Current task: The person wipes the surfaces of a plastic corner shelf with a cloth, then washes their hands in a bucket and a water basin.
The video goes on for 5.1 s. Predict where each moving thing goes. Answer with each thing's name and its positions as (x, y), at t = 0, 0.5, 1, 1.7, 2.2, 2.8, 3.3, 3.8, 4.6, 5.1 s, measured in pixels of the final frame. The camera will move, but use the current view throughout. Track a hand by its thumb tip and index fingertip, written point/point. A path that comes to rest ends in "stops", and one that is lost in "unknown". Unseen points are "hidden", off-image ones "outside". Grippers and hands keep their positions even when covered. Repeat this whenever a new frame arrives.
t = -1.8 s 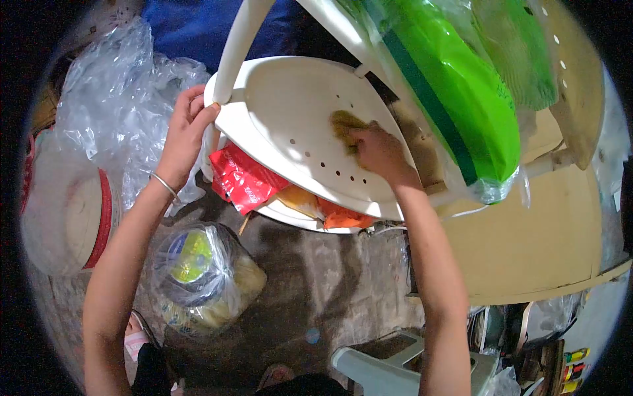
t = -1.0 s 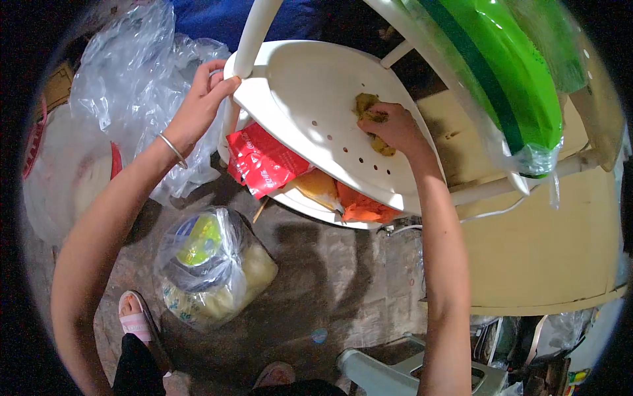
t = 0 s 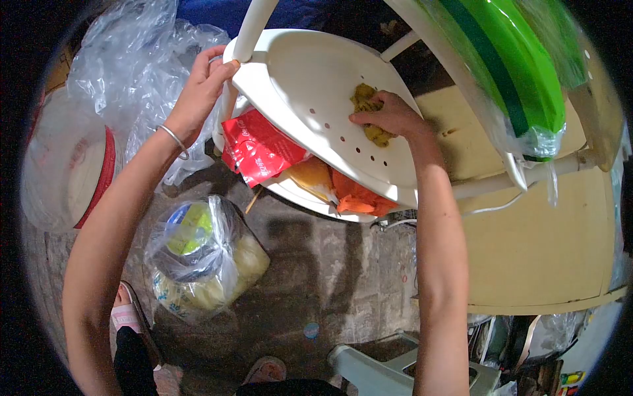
yellow cleaning cloth: (371, 113) (371, 112) (372, 113) (371, 114) (372, 114) (369, 101) (381, 112) (389, 127) (304, 55) (374, 115)
right hand: (354, 121)/(369, 104) (354, 114)/(371, 104) (357, 115)/(373, 103) (356, 115)/(372, 106) (357, 115)/(372, 105) (357, 90)/(371, 88) (374, 102)/(377, 95) (385, 121)/(389, 117) (313, 59)/(295, 53) (380, 113)/(375, 96)

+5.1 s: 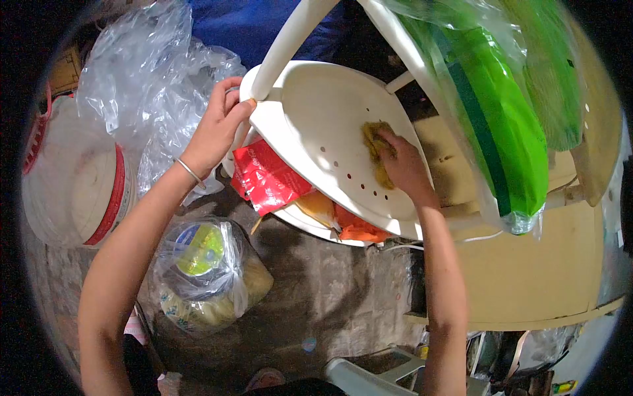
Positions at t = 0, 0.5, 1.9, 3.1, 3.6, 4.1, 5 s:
yellow cleaning cloth: (378, 151) (354, 136) (350, 135) (327, 128) (327, 128) (328, 127) (347, 123)
right hand: (384, 150)/(380, 132) (361, 150)/(356, 138) (344, 129)/(345, 121) (304, 127)/(324, 116) (303, 125)/(323, 115) (302, 123)/(323, 112) (337, 109)/(342, 99)

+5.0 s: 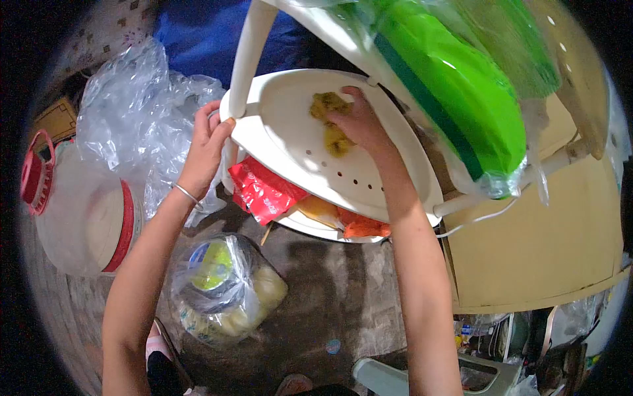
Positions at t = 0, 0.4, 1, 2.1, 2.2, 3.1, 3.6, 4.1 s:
yellow cleaning cloth: (331, 123) (288, 134) (350, 157) (396, 217) (396, 218) (367, 275) (408, 158) (422, 185)
left hand: (229, 119)/(223, 106) (228, 120)/(223, 107) (229, 118)/(224, 105) (312, 187)/(313, 172) (330, 202)/(328, 186) (381, 275)/(374, 256) (415, 154)/(411, 142) (416, 187)/(417, 190)
right hand: (318, 111)/(323, 101) (288, 138)/(276, 130) (363, 167)/(347, 147) (401, 227)/(406, 209) (401, 228)/(407, 211) (376, 279)/(386, 255) (429, 234)/(441, 222) (425, 235)/(438, 222)

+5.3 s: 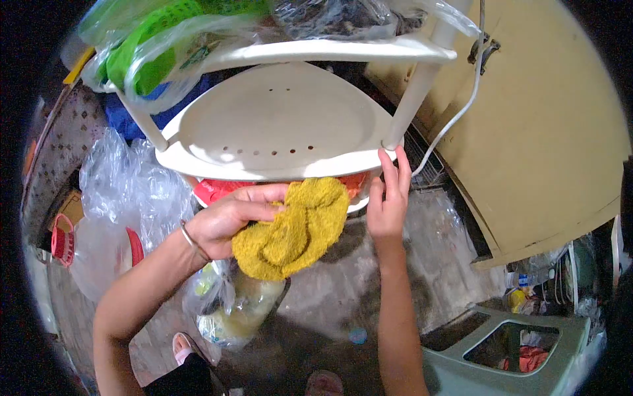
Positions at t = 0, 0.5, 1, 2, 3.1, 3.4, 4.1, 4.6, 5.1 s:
yellow cleaning cloth: (293, 230) (268, 286) (266, 294) (265, 302) (260, 313) (260, 314) (259, 314) (232, 319) (127, 378)
left hand: (283, 211)/(309, 194) (255, 272)/(284, 254) (254, 282)/(283, 266) (260, 292)/(287, 277) (262, 311)/(287, 288) (263, 316)/(287, 290) (255, 316)/(280, 291) (225, 322)/(247, 299) (109, 373)/(118, 347)
right hand: (382, 179)/(385, 152) (360, 236)/(358, 224) (346, 259)/(343, 253) (323, 295)/(322, 285) (308, 295)/(306, 286) (306, 294)/(307, 287) (309, 287)/(302, 286) (290, 288)/(281, 291) (229, 274)/(220, 277)

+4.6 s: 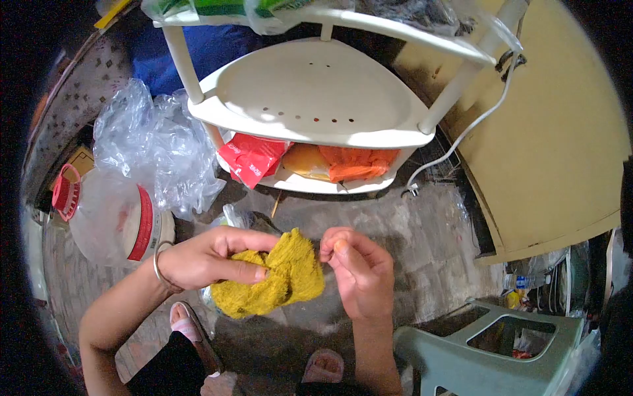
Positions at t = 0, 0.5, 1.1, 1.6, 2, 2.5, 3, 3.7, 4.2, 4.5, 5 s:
yellow cleaning cloth: (272, 276) (133, 348) (97, 280) hidden hidden hidden hidden hidden hidden hidden hidden
left hand: (266, 278)/(288, 256) (110, 341)/(124, 308) (89, 272)/(108, 260) unknown
right hand: (338, 245)/(329, 247) (289, 220)/(276, 224) (78, 154)/(78, 160) unknown

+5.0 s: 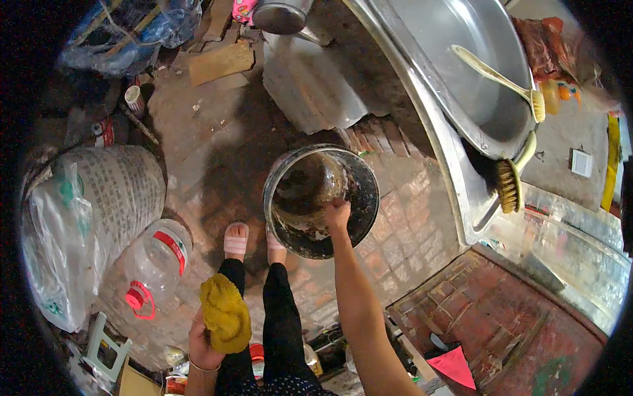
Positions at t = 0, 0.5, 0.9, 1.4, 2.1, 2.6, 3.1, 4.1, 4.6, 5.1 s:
yellow cleaning cloth: (226, 314) (223, 311) (225, 314) (226, 316) (231, 309) (229, 295) (232, 295) (240, 297) (241, 303) (246, 313)
left hand: (207, 317)/(216, 296) (203, 313)/(214, 296) (200, 311)/(216, 296) (198, 314)/(216, 298) (203, 305)/(219, 287) (200, 297)/(220, 272) (204, 293)/(221, 273) (210, 296)/(226, 274) (211, 304)/(226, 279) (217, 312)/(233, 287)
right hand: (320, 201)/(328, 195) (377, 222)/(337, 211) (434, 280)/(390, 280) (446, 285)/(412, 276) (527, 282)/(502, 292) unknown

